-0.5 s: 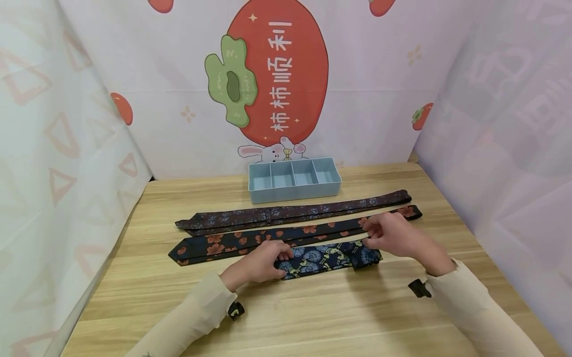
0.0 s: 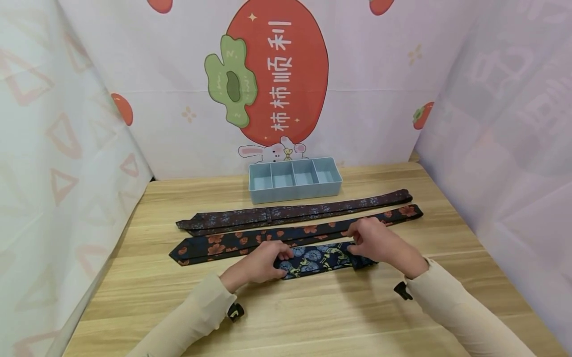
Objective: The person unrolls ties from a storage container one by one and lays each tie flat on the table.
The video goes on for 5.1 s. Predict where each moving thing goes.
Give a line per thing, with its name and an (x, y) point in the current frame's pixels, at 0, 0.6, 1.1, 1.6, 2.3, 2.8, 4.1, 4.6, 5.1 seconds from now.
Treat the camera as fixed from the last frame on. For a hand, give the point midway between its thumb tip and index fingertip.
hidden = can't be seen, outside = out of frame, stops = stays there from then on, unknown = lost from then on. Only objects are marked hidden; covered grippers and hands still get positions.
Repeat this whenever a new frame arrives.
navy tie with blue and yellow pattern: (325, 258) (323, 257) (322, 260) (318, 264) (314, 264) (310, 263) (312, 263) (308, 263) (303, 263)
left hand: (291, 267) (290, 267) (284, 270) (265, 277) (261, 275) (260, 274) (247, 276) (242, 278) (239, 279)
right hand: (347, 245) (356, 251) (365, 248) (381, 244) (364, 246) (360, 254) (396, 243) (369, 240) (367, 249)

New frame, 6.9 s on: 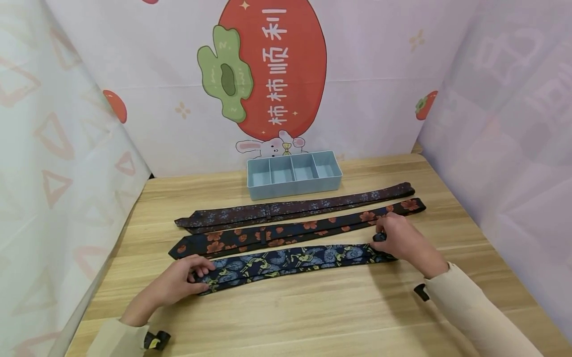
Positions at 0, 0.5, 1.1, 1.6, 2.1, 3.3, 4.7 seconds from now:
left hand: (212, 281) (205, 282) (199, 284) (198, 284) (193, 285) (186, 286) (184, 285)
right hand: (375, 243) (397, 242) (397, 238) (388, 242) (405, 236) (407, 236) (438, 238)

